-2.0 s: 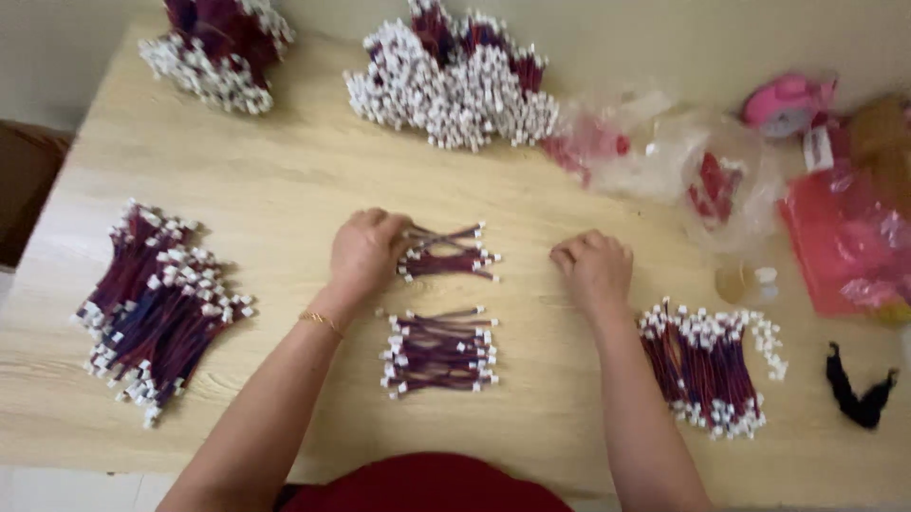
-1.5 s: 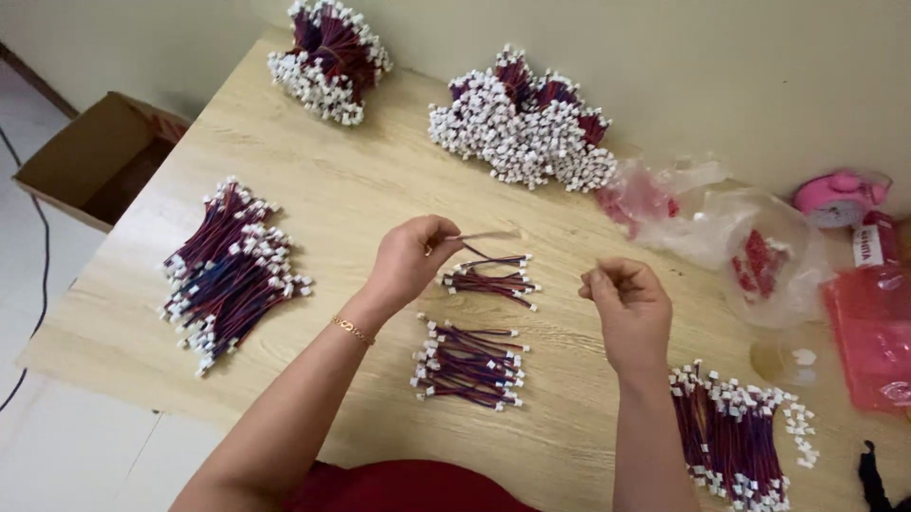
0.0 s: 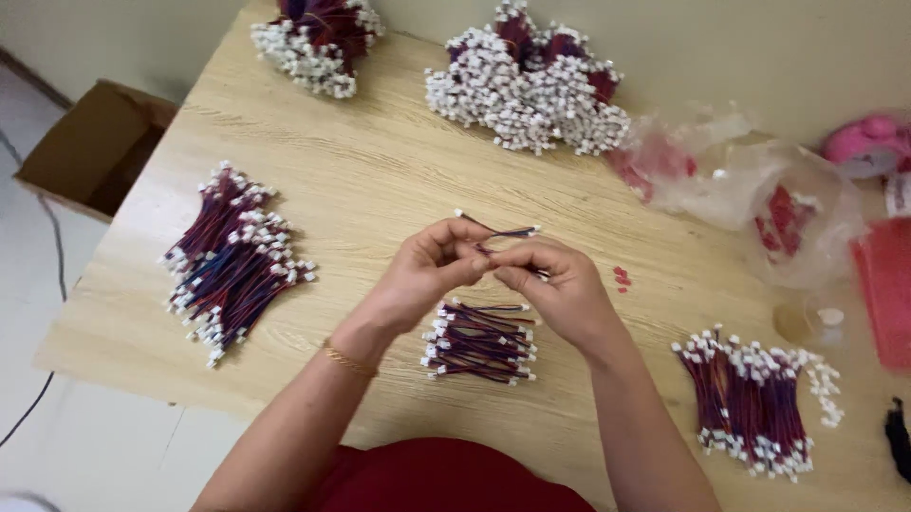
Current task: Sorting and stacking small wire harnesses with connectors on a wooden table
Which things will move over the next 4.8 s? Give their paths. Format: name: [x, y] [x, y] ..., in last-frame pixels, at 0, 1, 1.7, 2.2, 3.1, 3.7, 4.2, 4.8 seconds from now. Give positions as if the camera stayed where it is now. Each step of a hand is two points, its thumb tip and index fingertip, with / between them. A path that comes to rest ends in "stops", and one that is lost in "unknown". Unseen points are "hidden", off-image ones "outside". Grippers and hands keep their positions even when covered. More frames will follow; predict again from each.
red and blue wire harness with white connectors: [510, 260] [477, 302] [477, 302] hidden hidden hidden hidden hidden
red and blue wire harness with white connectors: hidden [497, 232] [491, 215] [502, 244] [505, 252] [488, 288] [473, 299] [473, 299]
left hand: [487, 264]/[487, 235] [441, 247]/[442, 236] [472, 234]/[469, 214] [478, 234]/[482, 225] [484, 241]/[482, 222] [481, 285]/[484, 259] [446, 246]/[446, 234] [457, 214]/[455, 205]
right hand: [496, 266]/[491, 257] [615, 286]/[635, 292] [612, 276]/[611, 263] [496, 243]/[500, 233] [491, 248]/[494, 239] [482, 282]/[486, 271] [620, 285]/[631, 275] [616, 262]/[621, 263]

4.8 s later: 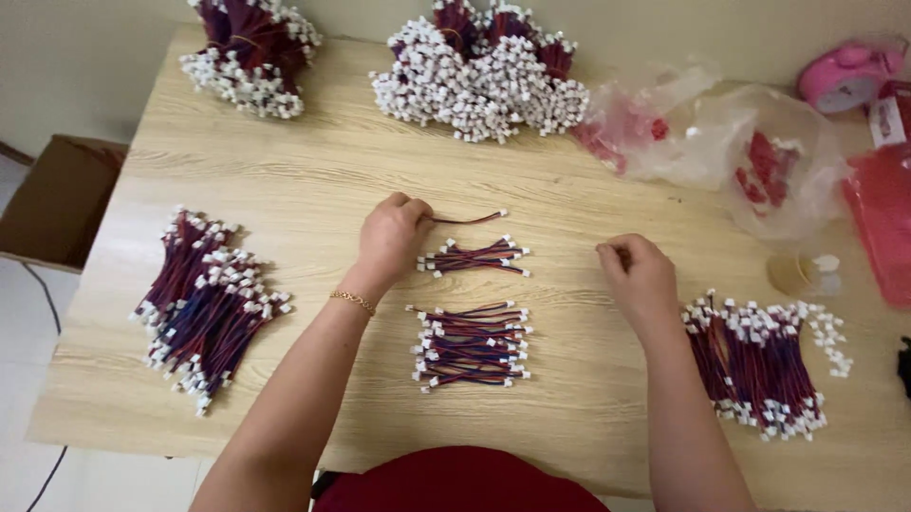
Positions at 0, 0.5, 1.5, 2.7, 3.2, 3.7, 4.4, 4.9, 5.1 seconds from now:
red and blue wire harness with white connectors: [464, 222] [507, 233] [488, 274] [478, 301] [474, 308] [474, 308] hidden hidden hidden
left hand: [431, 225]/[428, 215] [449, 232]/[450, 217] [459, 262]/[456, 244] [457, 303]/[455, 279] [421, 268]/[422, 255] [427, 263]/[425, 256] [427, 267]/[425, 253] [451, 263]/[447, 245] [449, 261]/[445, 248]
right hand: [601, 249]/[606, 250] [488, 277]/[489, 263] [470, 276]/[464, 268] [458, 311]/[458, 299] [605, 262]/[620, 260] [614, 265]/[620, 265] [535, 262]/[542, 240] [466, 259]/[464, 246] [460, 262]/[458, 249]

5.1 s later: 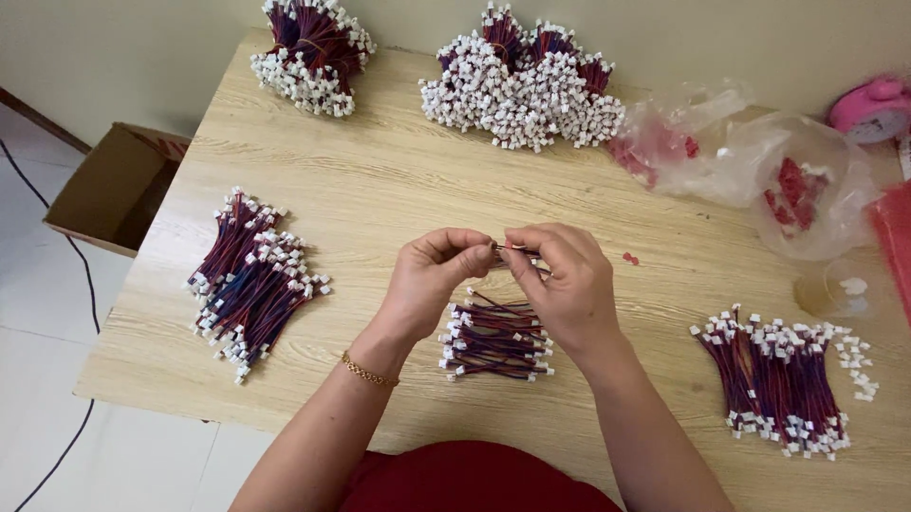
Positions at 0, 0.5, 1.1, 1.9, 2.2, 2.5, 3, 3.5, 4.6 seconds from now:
red and blue wire harness with white connectors: [518, 252] [513, 257] [519, 262] [504, 297] [507, 307] [507, 315] hidden hidden hidden
red and blue wire harness with white connectors: hidden hidden hidden hidden hidden hidden [508, 256] [534, 243] [503, 258]
left hand: [491, 252]/[487, 241] [483, 244]/[479, 233] [493, 251]/[489, 238] [489, 301]/[487, 280] [461, 278]/[455, 266] [466, 275]/[460, 262] [473, 259]/[470, 253] [478, 241]/[481, 233] [492, 272]/[486, 244]
right hand: [508, 249]/[507, 237] [497, 251]/[494, 242] [502, 257]/[500, 238] [485, 302]/[483, 292] [521, 301]/[511, 296] [545, 311]/[529, 312] [629, 270]/[641, 264] [645, 253]/[639, 240] [492, 279]/[486, 267]

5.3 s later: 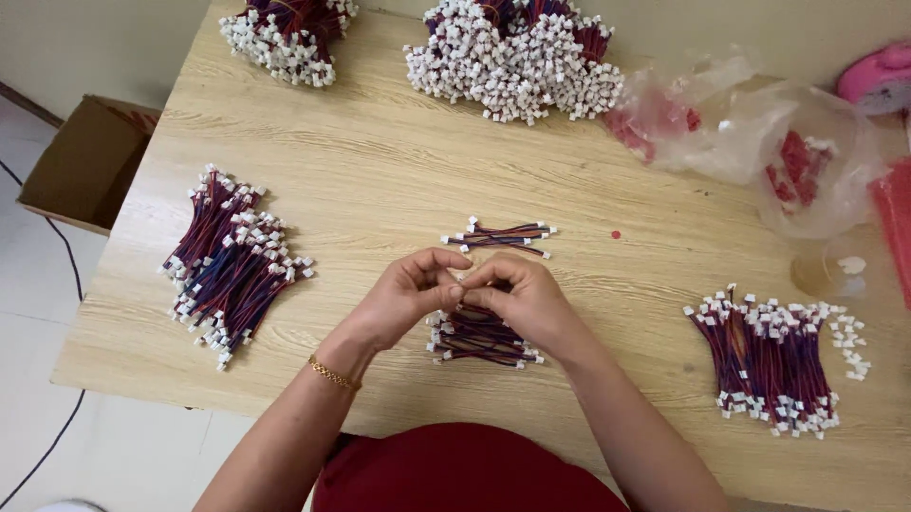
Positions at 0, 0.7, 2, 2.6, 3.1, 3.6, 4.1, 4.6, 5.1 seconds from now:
red and blue wire harness with white connectors: hidden [497, 239] [486, 237] [493, 236] [494, 228] [493, 263] [488, 289] [485, 298] [495, 296]
small red plastic clip: [615, 235] [615, 235] [492, 238] hidden hidden hidden hidden hidden hidden
left hand: [464, 294]/[467, 267] [465, 256]/[461, 228] [471, 223]/[467, 219] [475, 229]/[471, 211] [483, 238]/[479, 217] [485, 268]/[485, 245] [474, 273]/[474, 249] [481, 287]/[481, 271] [473, 262]/[468, 246]
right hand: [460, 296]/[463, 285] [623, 249]/[630, 239] [492, 251]/[490, 230] [479, 243]/[473, 235] [484, 245]/[476, 235] [478, 279]/[477, 268] [473, 283]/[470, 271] [468, 294]/[471, 286] [615, 248]/[620, 240]

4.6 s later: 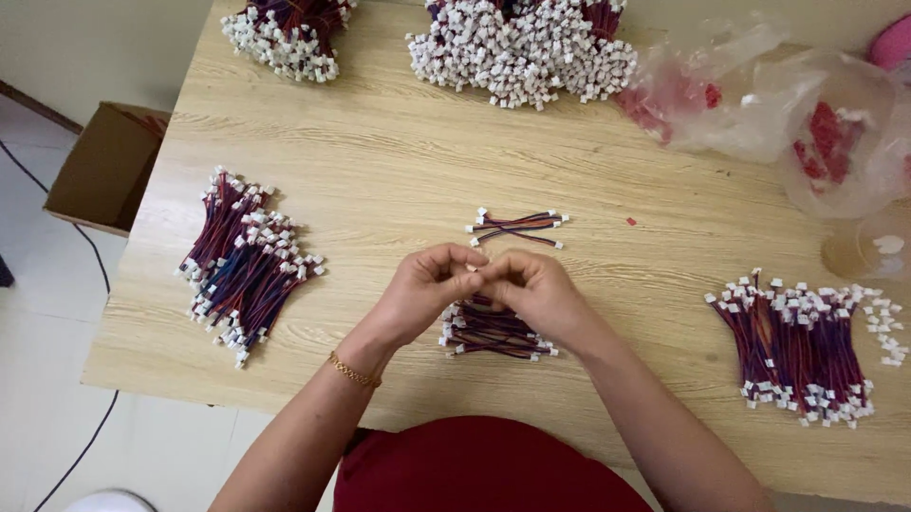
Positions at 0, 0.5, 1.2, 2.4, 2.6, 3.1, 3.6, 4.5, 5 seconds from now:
red and blue wire harness with white connectors: hidden [514, 226] [502, 224] [508, 239] [513, 231] [503, 229] [500, 289] [510, 289] hidden
left hand: [489, 281]/[489, 263] [482, 254]/[476, 238] [468, 221]/[471, 211] [492, 239]/[484, 215] [499, 245]/[490, 220] [491, 249]/[487, 221] [485, 302]/[487, 277] [463, 237]/[458, 227] unknown
right hand: [477, 287]/[480, 279] [630, 233]/[634, 224] [616, 205]/[620, 199] [499, 245]/[492, 236] [500, 252]/[490, 244] [490, 256]/[485, 246] [480, 302]/[481, 292] [732, 111]/[711, 103] unknown

